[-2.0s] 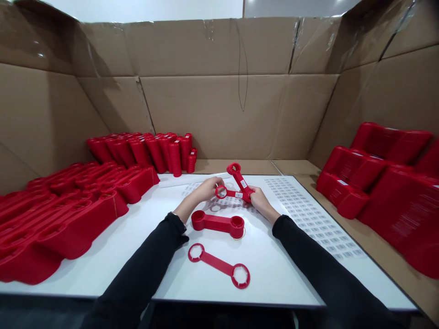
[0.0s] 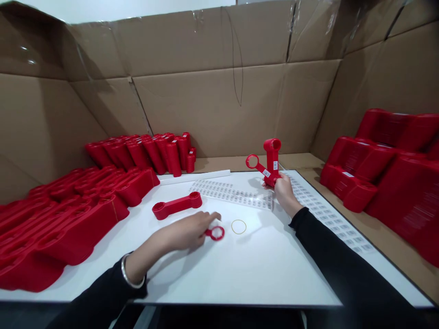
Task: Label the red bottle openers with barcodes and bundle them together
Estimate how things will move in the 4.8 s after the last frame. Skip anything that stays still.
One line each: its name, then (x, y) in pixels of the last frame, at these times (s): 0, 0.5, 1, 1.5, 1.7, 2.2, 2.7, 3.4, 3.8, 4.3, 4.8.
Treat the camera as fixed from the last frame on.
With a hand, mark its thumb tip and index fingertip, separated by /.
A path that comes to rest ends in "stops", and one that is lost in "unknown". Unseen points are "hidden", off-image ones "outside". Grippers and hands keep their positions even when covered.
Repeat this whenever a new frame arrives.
fanned bunch of red bottle openers: hidden (245, 184) (246, 185) (244, 189) (243, 190) (242, 191) (242, 189) (239, 191) (239, 192) (244, 188) (248, 191)
single red bottle opener: (205, 233) (180, 225) stops
small barcode sticker: hidden (216, 151) (231, 172) (243, 190) (242, 192) (242, 191) hidden hidden hidden hidden hidden
left hand: (201, 235)/(219, 222) (221, 167)/(215, 156) (223, 189)/(231, 171) (242, 186)/(241, 190) (242, 188)/(241, 192) (241, 188)/(241, 192) (243, 191)/(240, 189) (228, 177)/(227, 171) (222, 180)/(222, 174) (224, 180)/(226, 192) (232, 188)/(235, 187)

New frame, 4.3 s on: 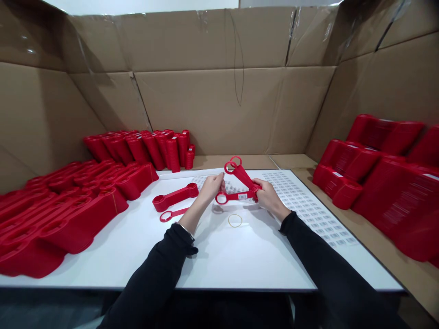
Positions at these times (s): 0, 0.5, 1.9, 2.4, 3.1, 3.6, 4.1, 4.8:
left hand: (223, 176)/(224, 188) (230, 185)/(233, 184) (242, 181)/(244, 184) (240, 181)/(243, 183) (246, 183)/(237, 163) (245, 182)/(245, 179) (243, 180)/(242, 173) (223, 167)/(225, 163)
right hand: (257, 191)/(247, 188) (257, 195)/(248, 192) (255, 192)/(248, 191) (254, 192)/(247, 191) (251, 191)/(245, 192) (255, 191)/(248, 189) (257, 189)/(249, 185) (259, 186)/(249, 175)

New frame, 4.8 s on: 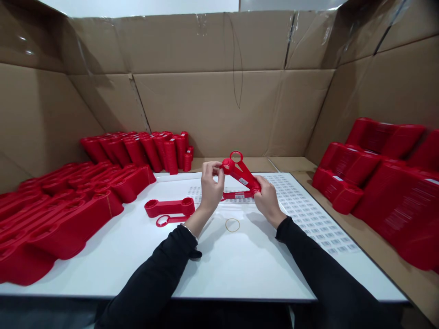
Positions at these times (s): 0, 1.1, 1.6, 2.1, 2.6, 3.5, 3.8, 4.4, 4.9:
fanned bunch of red bottle openers: (242, 180) (257, 179) (262, 182) (261, 183) (272, 184) (249, 205) (248, 203) (235, 192) (239, 188)
narrow sheet of barcode labels: (226, 200) (226, 200) (226, 200) (227, 196) (231, 199) (239, 211) stops
small barcode sticker: hidden hidden hidden hidden hidden hidden hidden (224, 180) (236, 184)
left hand: (220, 171)/(222, 167) (209, 193)/(213, 185) (210, 216)/(217, 211) (197, 220)/(199, 214) (190, 212)/(193, 207) (239, 202)/(243, 205) (243, 195)/(243, 197) (230, 181)/(228, 186) (235, 182)/(233, 186)
right hand: (257, 190)/(247, 179) (269, 187)/(259, 180) (272, 191)/(270, 191) (270, 191)/(268, 190) (286, 191)/(280, 190) (262, 209)/(250, 205) (261, 207)/(251, 204) (248, 197)/(242, 194) (249, 192)/(242, 187)

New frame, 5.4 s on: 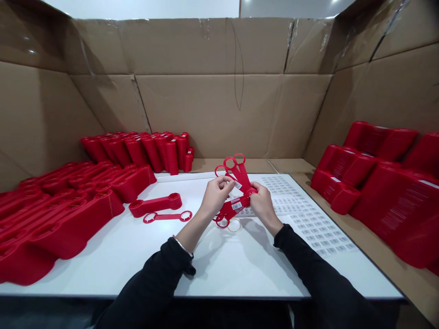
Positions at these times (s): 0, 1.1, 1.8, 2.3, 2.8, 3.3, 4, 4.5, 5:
fanned bunch of red bottle openers: (239, 191) (238, 189) (242, 194) (239, 200) (241, 200) (241, 197) (243, 194) (232, 220) (233, 234)
left hand: (237, 181)/(234, 185) (235, 181)/(221, 166) (250, 207)/(246, 214) (247, 210)/(250, 225) (245, 214)/(254, 212) (250, 214)/(252, 214) (237, 183)/(235, 193) (224, 178)/(220, 176) (216, 178)/(218, 182)
right hand: (251, 195)/(242, 190) (248, 196)/(239, 190) (254, 195)/(245, 189) (253, 200)/(242, 195) (250, 198)/(241, 192) (252, 196)/(243, 189) (255, 197)/(245, 191) (242, 215)/(236, 212) (235, 225)/(226, 220)

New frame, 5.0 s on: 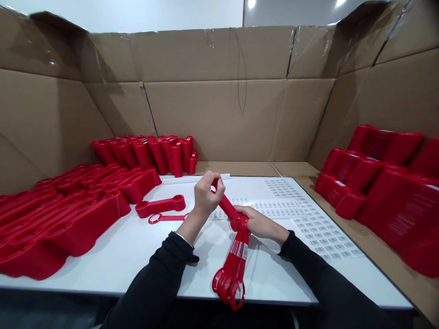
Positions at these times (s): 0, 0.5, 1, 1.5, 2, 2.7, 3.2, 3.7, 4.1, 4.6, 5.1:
fanned bunch of red bottle openers: (236, 236) (256, 218) (253, 215) (252, 216) (246, 218) (244, 220) (243, 217) (239, 220) (245, 211) (246, 206) (244, 213)
left hand: (220, 180)/(222, 184) (228, 180)/(232, 177) (244, 198)/(245, 201) (245, 194)/(245, 197) (247, 190)/(246, 195) (245, 192)/(245, 197) (249, 188)/(245, 187) (229, 179)/(228, 177) (225, 186)/(230, 183) (232, 187)/(231, 193) (238, 209)/(243, 185)
right hand: (238, 227)/(229, 222) (261, 212)/(253, 206) (261, 214)/(256, 209) (261, 213)/(254, 208) (258, 212)/(251, 209) (257, 213)/(252, 212) (254, 209)/(248, 208) (252, 213)/(243, 212) (257, 208)/(245, 202) (260, 206)/(249, 195) (259, 210)/(247, 200)

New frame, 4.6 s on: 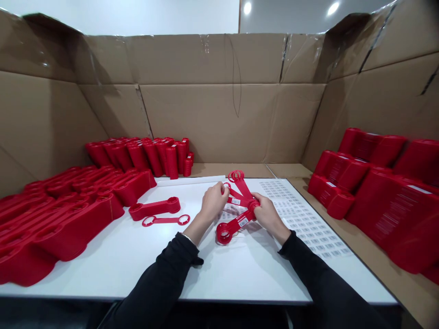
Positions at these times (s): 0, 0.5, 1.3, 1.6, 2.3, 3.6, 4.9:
fanned bunch of red bottle openers: (240, 208) (238, 215) (237, 215) (236, 214) stops
left hand: (226, 189)/(225, 195) (233, 211)/(238, 187) (234, 199)/(235, 202) (235, 190)/(235, 195) (237, 192)/(238, 196) (239, 193)/(239, 193) (220, 184)/(224, 179)
right hand: (254, 208)/(243, 197) (253, 212)/(241, 202) (249, 213)/(241, 207) (251, 211)/(240, 202) (249, 212)/(238, 203) stops

